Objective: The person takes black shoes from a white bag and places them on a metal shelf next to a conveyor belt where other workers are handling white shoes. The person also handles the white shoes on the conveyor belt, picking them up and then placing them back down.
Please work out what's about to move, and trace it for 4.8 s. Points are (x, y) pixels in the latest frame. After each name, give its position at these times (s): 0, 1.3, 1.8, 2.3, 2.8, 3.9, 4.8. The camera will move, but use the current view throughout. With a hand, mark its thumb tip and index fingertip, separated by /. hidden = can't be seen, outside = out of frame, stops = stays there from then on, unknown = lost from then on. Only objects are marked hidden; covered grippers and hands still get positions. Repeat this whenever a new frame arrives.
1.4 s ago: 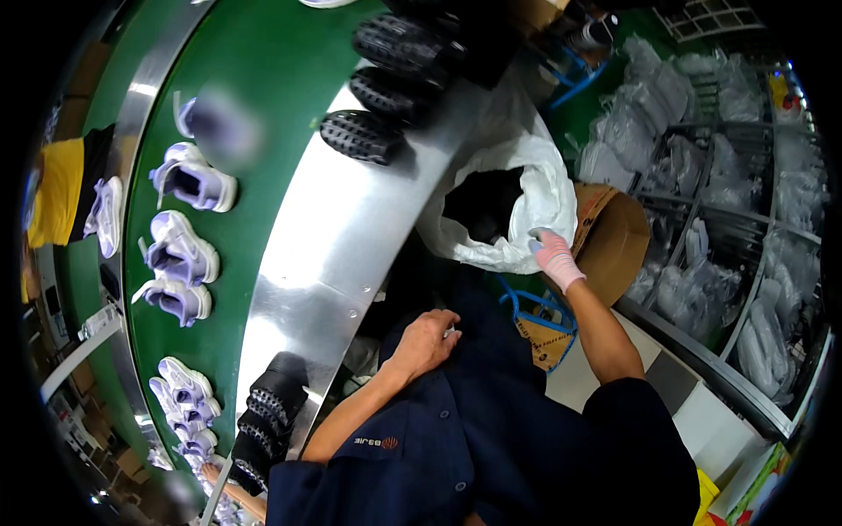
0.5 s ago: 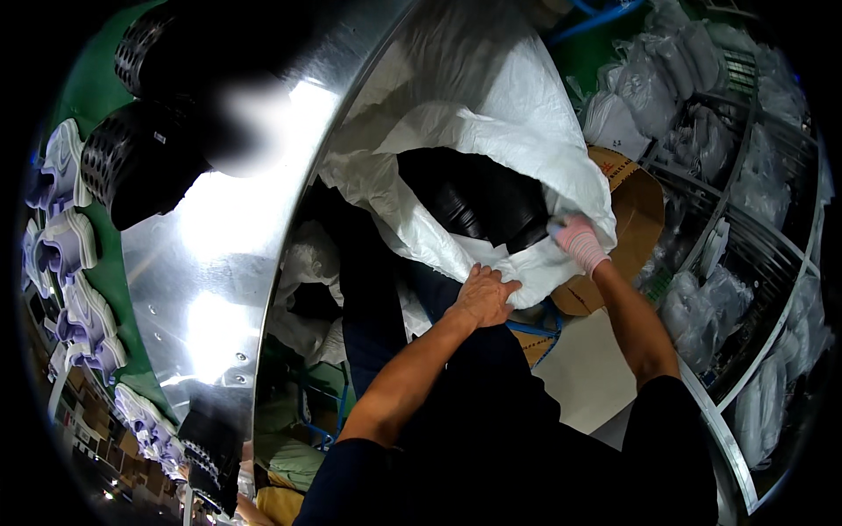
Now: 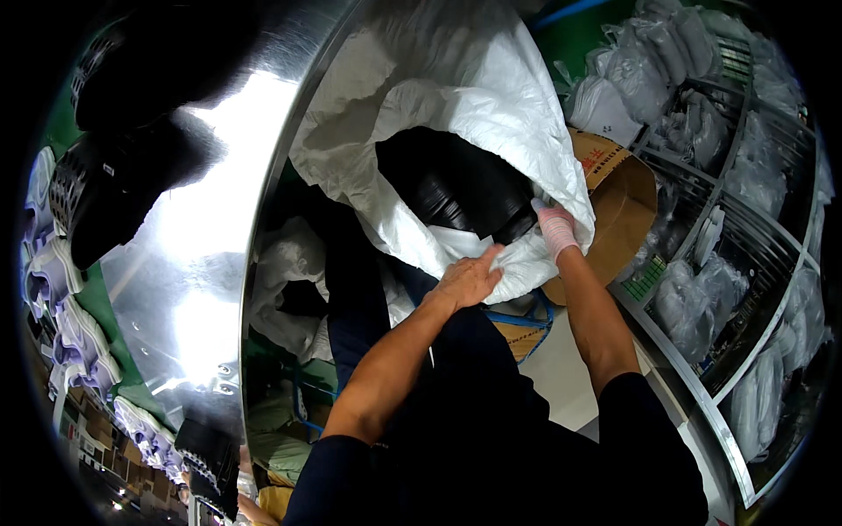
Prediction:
white woven bag: (454, 151) (464, 128) (464, 128) (464, 128) (464, 128) (464, 128) hidden
large stack of black shoe inserts: (507, 213) (505, 230) (528, 218) (520, 245) (321, 355) (141, 340) (147, 436)
small bunch of black shoe inserts: hidden (436, 196) (462, 201) (460, 200) (293, 303) hidden hidden
left hand: (502, 271)/(500, 252) (497, 253)/(482, 224) (441, 161)/(412, 170) (424, 212)/(412, 212) (309, 443)/(225, 388) (196, 349)/(146, 334) (213, 483)/(210, 479)
right hand: (530, 205)/(553, 199) (504, 203)/(532, 199) (533, 201)/(546, 169) (541, 219)/(536, 179) (298, 299)/(324, 178) (114, 278)/(130, 242) (108, 428)/(116, 429)

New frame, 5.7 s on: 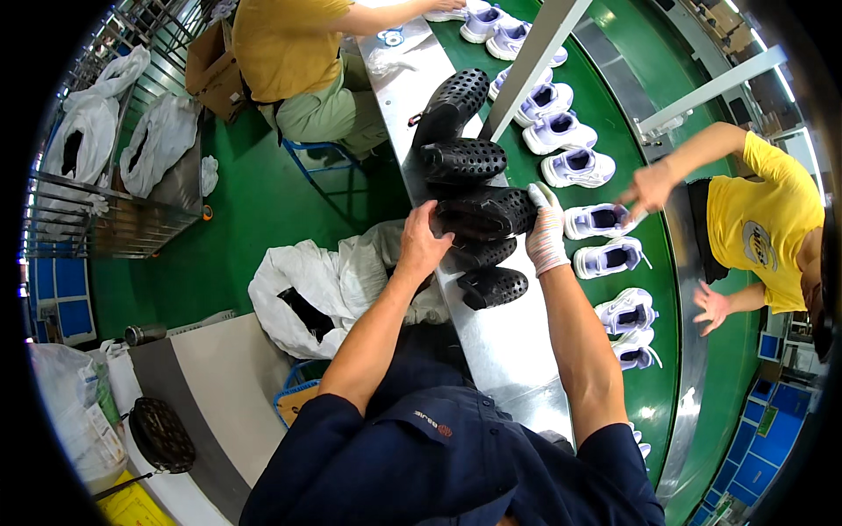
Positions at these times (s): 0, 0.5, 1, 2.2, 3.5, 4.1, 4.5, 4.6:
large stack of black shoe inserts: (484, 213) (480, 211) (490, 212) (474, 209) (508, 229) stops
white and lilac left sneaker: (616, 443) (616, 443) (616, 443) (616, 443) (616, 443) (616, 443) (610, 435) (622, 425)
left hand: (448, 233)/(433, 197) (461, 246)/(447, 206) (470, 240)/(449, 203) (462, 247)/(443, 205) (539, 373)/(558, 361) (514, 430)/(523, 424) (478, 388)/(484, 374) (502, 404)/(510, 391)
right hand: (531, 186)/(533, 181) (527, 176)/(527, 180) (548, 202)/(562, 198) (471, 231)/(479, 195) (523, 392)/(526, 386) (590, 459)/(591, 465) (607, 448)/(606, 449) (615, 439)/(613, 441)

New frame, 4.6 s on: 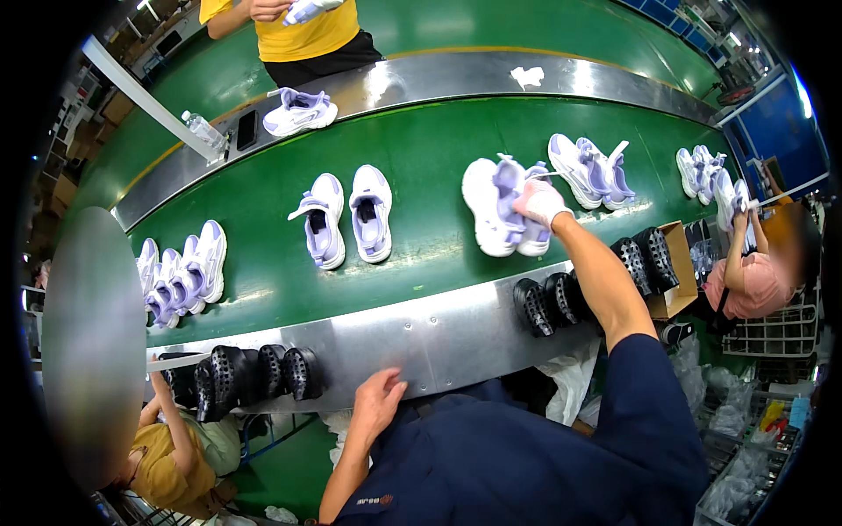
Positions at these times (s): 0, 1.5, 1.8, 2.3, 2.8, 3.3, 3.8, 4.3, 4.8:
white and lilac left sneaker: (491, 206) (403, 336) (403, 336) (403, 336) (403, 336) (412, 327) (425, 315) stops
white and lilac right sneaker: (529, 210) (437, 316) (437, 316) (451, 315) (468, 301) (459, 309) (452, 317) (461, 311) (461, 311)
black perforated shoe insert: hidden (547, 338) (508, 345) (470, 324) (475, 314) (471, 324) stops
black perforated shoe insert: hidden hidden hidden hidden hidden hidden (236, 367) (374, 340) (400, 352)
left hand: (403, 384)/(396, 370) (519, 334)/(506, 282) (493, 332)/(495, 292) (454, 313)/(454, 307) (470, 325)/(449, 287) (431, 357)/(404, 338) (248, 384)/(226, 388) (373, 380)/(347, 369) (372, 382)/(396, 368)
right hand: (522, 204)/(530, 203) (582, 353)/(585, 338) (509, 369)/(519, 369) (478, 338)/(488, 335) (481, 322)/(491, 316) (474, 325)/(483, 313) (473, 346)/(479, 337) (384, 374)/(379, 362) (436, 351)/(435, 344)

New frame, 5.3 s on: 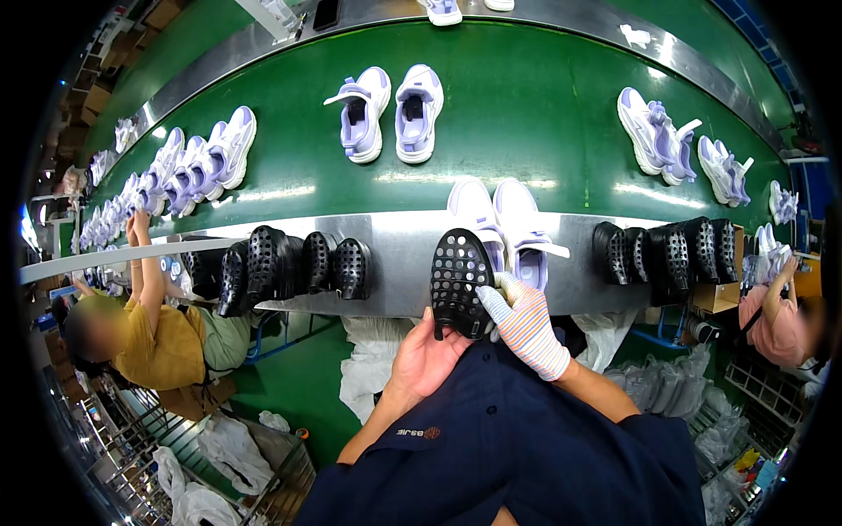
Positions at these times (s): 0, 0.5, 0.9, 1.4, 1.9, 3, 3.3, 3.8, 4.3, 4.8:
large stack of black shoe inserts: (270, 262) (270, 262) (270, 262) (270, 262) (270, 262) (270, 262) (270, 262) (270, 262) (270, 262) (291, 255)
white and lilac left sneaker: (475, 221) (475, 221) (475, 221) (478, 231) (474, 224) (483, 233) (481, 230) (474, 107) stops
white and lilac right sneaker: (522, 234) (522, 234) (522, 234) (522, 234) (522, 234) (529, 238) (525, 227) (517, 117) stops
black perforated shoe insert: hidden hidden hidden hidden hidden (532, 255) (527, 249) (522, 113) stops
black perforated shoe insert: (462, 281) (468, 290) (436, 296) (492, 293) (499, 256) (487, 246) (488, 243) (476, 102) stops
left hand: (425, 309)/(453, 296) (425, 305)/(446, 282) (434, 268)/(421, 258) (491, 265)/(475, 254) (493, 241)/(488, 237) (481, 257)/(460, 228) (482, 255)/(458, 224) (436, 281)/(428, 270) (319, 299)/(277, 306) (312, 289)/(278, 291)
right hand: (482, 291)/(478, 287) (481, 290)/(476, 289) (498, 311)/(506, 284) (499, 322)/(521, 316) (504, 271)/(508, 266) (521, 281)/(540, 282) (511, 271)/(516, 265) (560, 130)/(565, 127) (442, 156)/(440, 156) (270, 209)/(284, 229)

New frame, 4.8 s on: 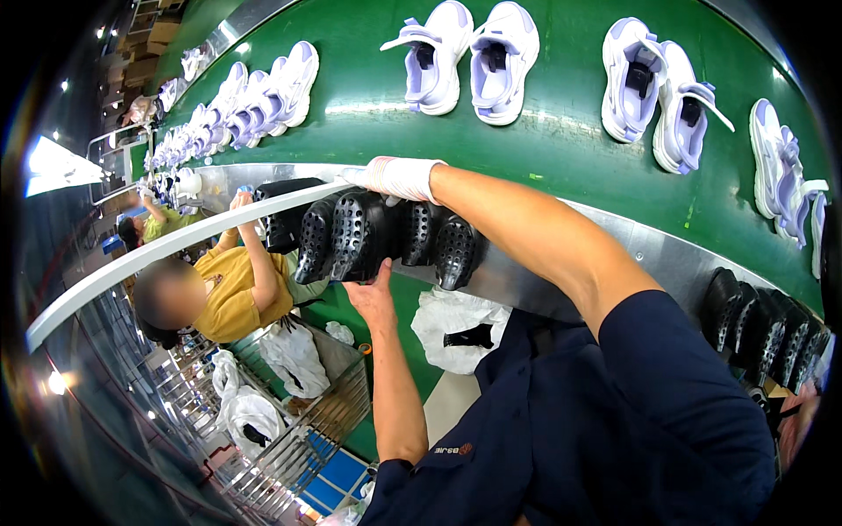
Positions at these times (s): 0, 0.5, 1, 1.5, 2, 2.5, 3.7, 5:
large stack of black shoe inserts: (362, 235) (341, 243) (325, 280) (340, 319) (344, 326) (342, 331) (366, 304) (394, 237)
short stack of black shoe inserts: hidden hidden hidden hidden hidden hidden (424, 314) (543, 325)
left hand: (388, 259)/(350, 253) (376, 265)/(348, 264) (364, 299)/(343, 291) (383, 331)/(355, 326) (391, 340)/(361, 328) (395, 354)/(353, 326) (390, 350)/(360, 312) (407, 272)/(345, 272)
right hand: (337, 174)/(360, 186) (321, 181)/(343, 196) (338, 179)/(358, 191) (397, 164)/(402, 169) (374, 190)/(376, 188) (377, 342)/(343, 263) (413, 316)/(410, 253) (563, 307)/(534, 257)

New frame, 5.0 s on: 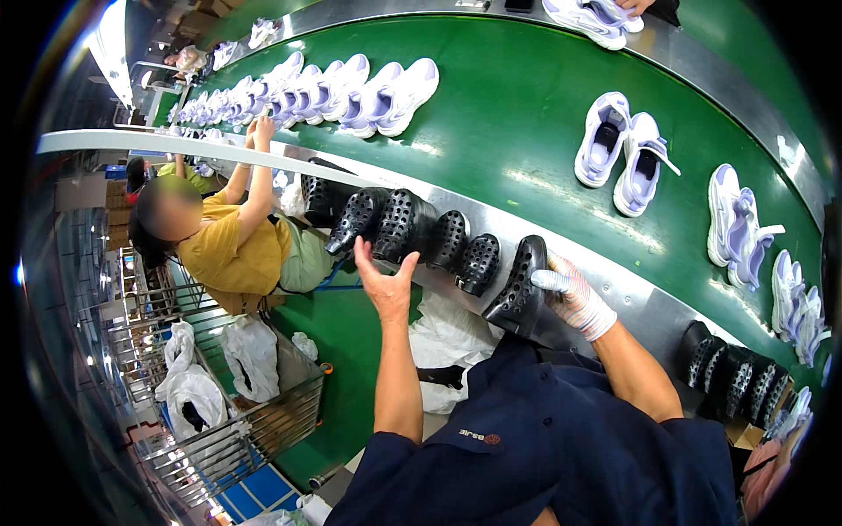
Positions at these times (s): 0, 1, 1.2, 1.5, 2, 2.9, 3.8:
short stack of black shoe inserts: (518, 285) (546, 285) (553, 289) (558, 294) (578, 309) stops
white and lilac left sneaker: (725, 214) (725, 214) (725, 214) (718, 208) (642, 292) (662, 311) (662, 311)
white and lilac right sneaker: (747, 243) (747, 243) (747, 243) (743, 230) (664, 315) (670, 327) (670, 315)
black perforated shoe insert: hidden hidden hidden hidden (704, 359) (709, 379) (656, 325)
left hand: (409, 254)/(358, 241) (542, 309)/(537, 272) (541, 313)/(537, 271) (544, 312)/(545, 277) (605, 327)/(617, 296) (647, 370)/(659, 334) (665, 319)/(678, 302)
right hand: (535, 275)/(515, 250) (659, 297)/(675, 290) (715, 267)/(736, 246) (719, 241)/(718, 236) (610, 348)/(621, 342) (709, 423)/(720, 414) (646, 342)/(659, 341)

